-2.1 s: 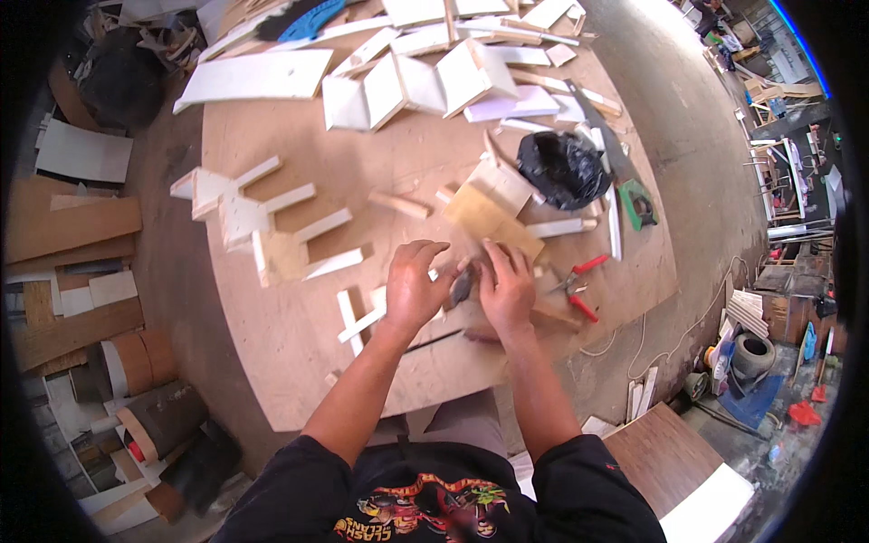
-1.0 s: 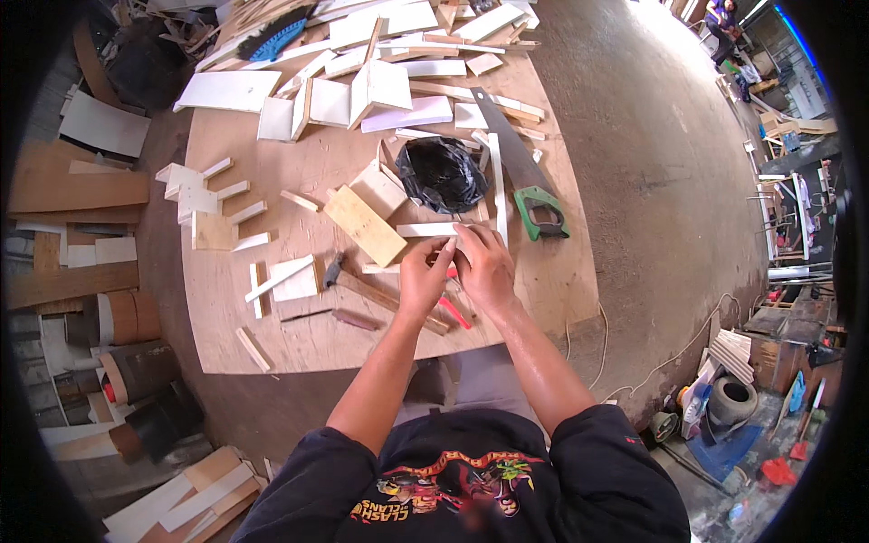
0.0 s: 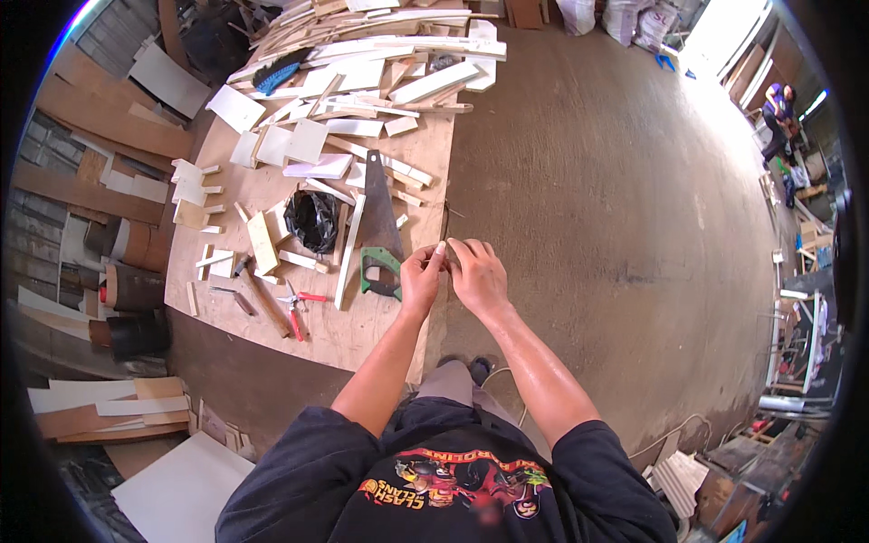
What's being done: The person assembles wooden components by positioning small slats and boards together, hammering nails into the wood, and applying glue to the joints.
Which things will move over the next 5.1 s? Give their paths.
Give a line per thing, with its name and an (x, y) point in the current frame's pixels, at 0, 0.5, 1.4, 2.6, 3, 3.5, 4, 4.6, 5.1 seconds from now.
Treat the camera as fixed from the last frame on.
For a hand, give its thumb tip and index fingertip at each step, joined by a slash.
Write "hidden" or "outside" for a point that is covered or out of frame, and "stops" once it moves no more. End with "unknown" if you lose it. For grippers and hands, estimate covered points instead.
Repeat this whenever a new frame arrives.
small clear plastic bag of nails: (443, 62) (443, 62) (441, 71) (426, 75) (399, 142) (367, 280) (322, 312) (283, 314) (242, 298)
left hand: (440, 245)/(443, 251) (451, 153)/(452, 160) (436, 80)/(427, 84) (420, 85)/(417, 95) (393, 153)/(391, 164) (362, 290)/(364, 296) (325, 320)/(328, 327) (280, 317)/(284, 322) (241, 300)/(244, 304)
right hand: (451, 260)/(452, 241) (461, 165)/(458, 149) (447, 72)/(448, 70) (435, 72)/(439, 73) (406, 131)/(411, 131) (366, 261)/(371, 255) (329, 296)/(335, 291) (293, 300)/(299, 297) (253, 286)/(259, 286)

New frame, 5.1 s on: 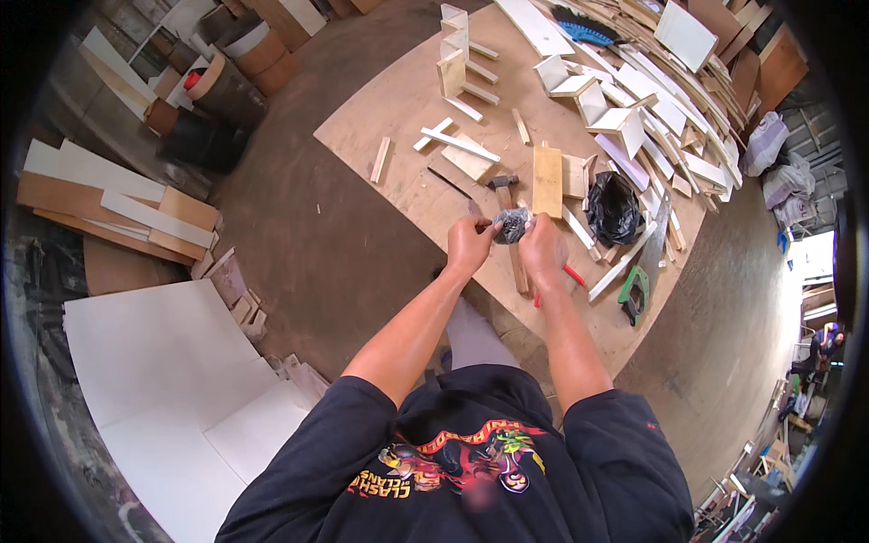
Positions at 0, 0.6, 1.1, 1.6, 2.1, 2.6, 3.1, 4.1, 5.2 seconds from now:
small clear plastic bag of nails: (511, 225) (504, 145) (504, 142) (507, 140) (512, 134) (509, 139) stops
left hand: (499, 225)/(489, 227) (495, 146)/(491, 147) (495, 144)/(493, 140) (493, 138)/(488, 136) (500, 134)/(496, 140) (499, 143)/(497, 141) (498, 144)/(496, 140) (509, 134)/(503, 137) (509, 138)/(502, 148)
right hand: (530, 223)/(534, 227) (517, 147)/(520, 150) (510, 145)/(514, 145) (521, 140)/(521, 143) (523, 141)/(519, 142) (521, 142)/(522, 142) (510, 148)/(512, 145) (510, 142)/(512, 143) (512, 140)/(507, 144)

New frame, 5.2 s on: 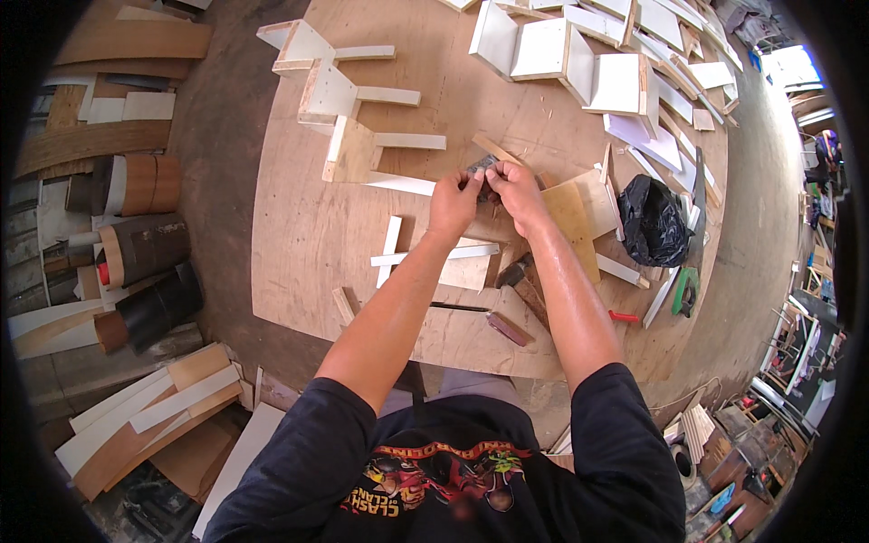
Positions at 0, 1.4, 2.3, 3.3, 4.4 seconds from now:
thin white wooden slat: (434, 255) (434, 255) (443, 249) (446, 247) (451, 244)
left hand: (480, 173)/(475, 184) (458, 187)/(466, 193) (437, 244)/(439, 235) (440, 244)/(441, 236) unknown
right hand: (484, 171)/(481, 180) (472, 193)/(475, 191) (467, 249)/(466, 245) (468, 248)/(471, 246) (474, 244)/(482, 236)

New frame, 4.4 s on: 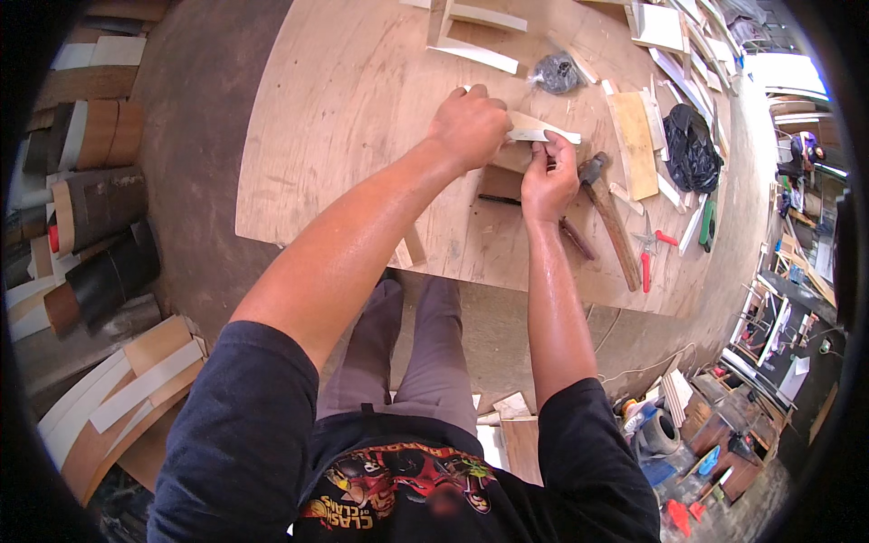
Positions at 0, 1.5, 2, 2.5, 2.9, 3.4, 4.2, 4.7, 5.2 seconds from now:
small clear plastic bag of nails: (557, 73) (557, 73) (557, 73) (557, 73) (557, 73) (557, 73) (546, 75) (559, 81) (589, 61)
thin white wooden slat: (523, 134) (507, 137) (501, 142) (531, 138) stops
right hand: (536, 144)/(546, 135) (516, 150)/(521, 135) (528, 173)/(531, 158) (568, 84)/(573, 76) (633, 112)/(635, 108) (669, 142)/(667, 136) (664, 143)/(664, 145) stops

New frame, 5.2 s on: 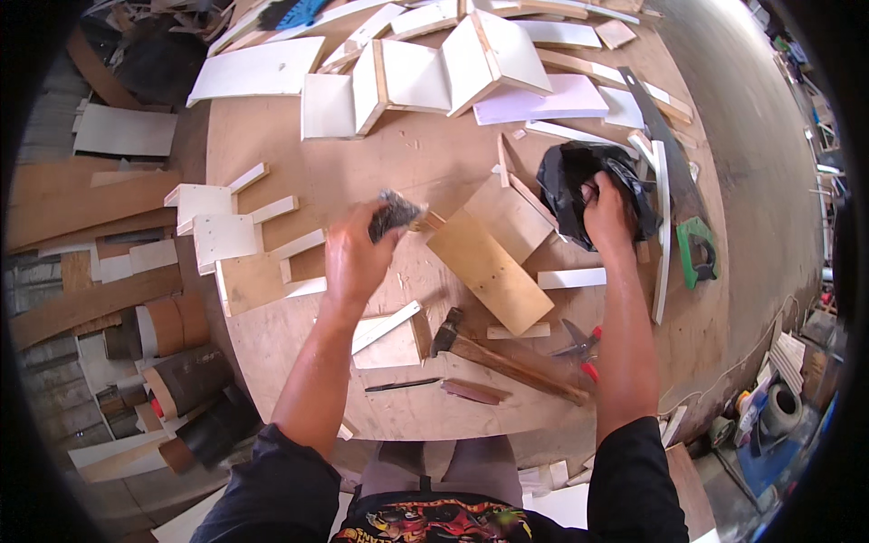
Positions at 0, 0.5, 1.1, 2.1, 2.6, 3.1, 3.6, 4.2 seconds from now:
small clear plastic bag of nails: (394, 214) (411, 190) (431, 163) (430, 154) (428, 159) stops
left hand: (399, 230)/(385, 205) (497, 163)/(487, 135) (561, 207)/(551, 188) (413, 189)/(414, 177) (417, 191)/(420, 176) (423, 189)/(419, 174) (394, 217)/(391, 206) (370, 324)/(368, 314)
right hand: (588, 187)/(592, 185) (589, 191)/(589, 185) (588, 185)/(585, 180) (441, 168)/(440, 164) (443, 161)/(440, 157) (438, 149)/(446, 149) (384, 202)/(394, 199) (361, 327)/(368, 321)

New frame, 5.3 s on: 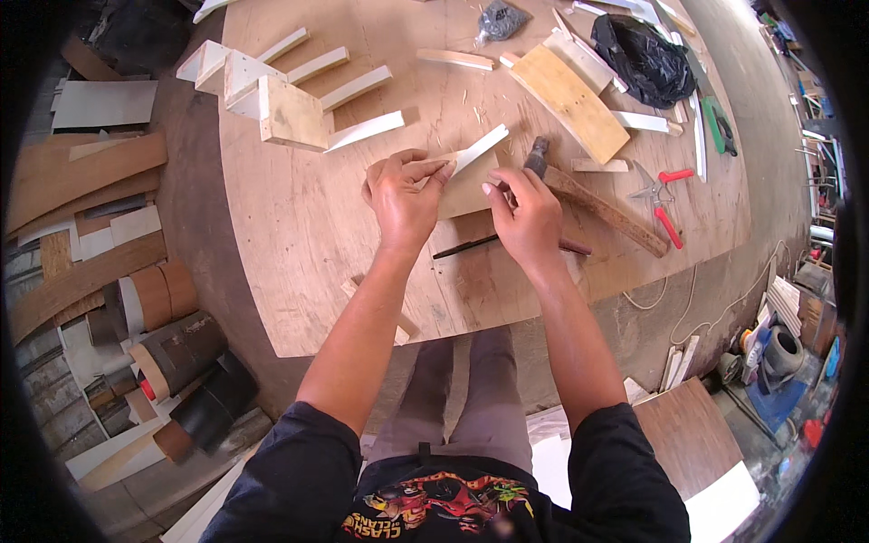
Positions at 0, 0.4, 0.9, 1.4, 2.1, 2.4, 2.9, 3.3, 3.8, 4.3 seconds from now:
hammer with wooden handle: (597, 204) (597, 204) (597, 204) (590, 200) (528, 217) (532, 215) (541, 229) (529, 220) stops
left hand: (449, 170)/(440, 165) (448, 168)/(439, 163) (445, 170)/(437, 165) (448, 173)/(443, 169) (454, 177)/(451, 174) stops
right hand: (488, 188)/(493, 176) (514, 203)/(520, 193) (533, 200)/(540, 188) (565, 200)/(576, 177) (512, 197)/(507, 162) (516, 194)/(509, 157) (532, 211)/(530, 175) (515, 200)/(510, 163) stops

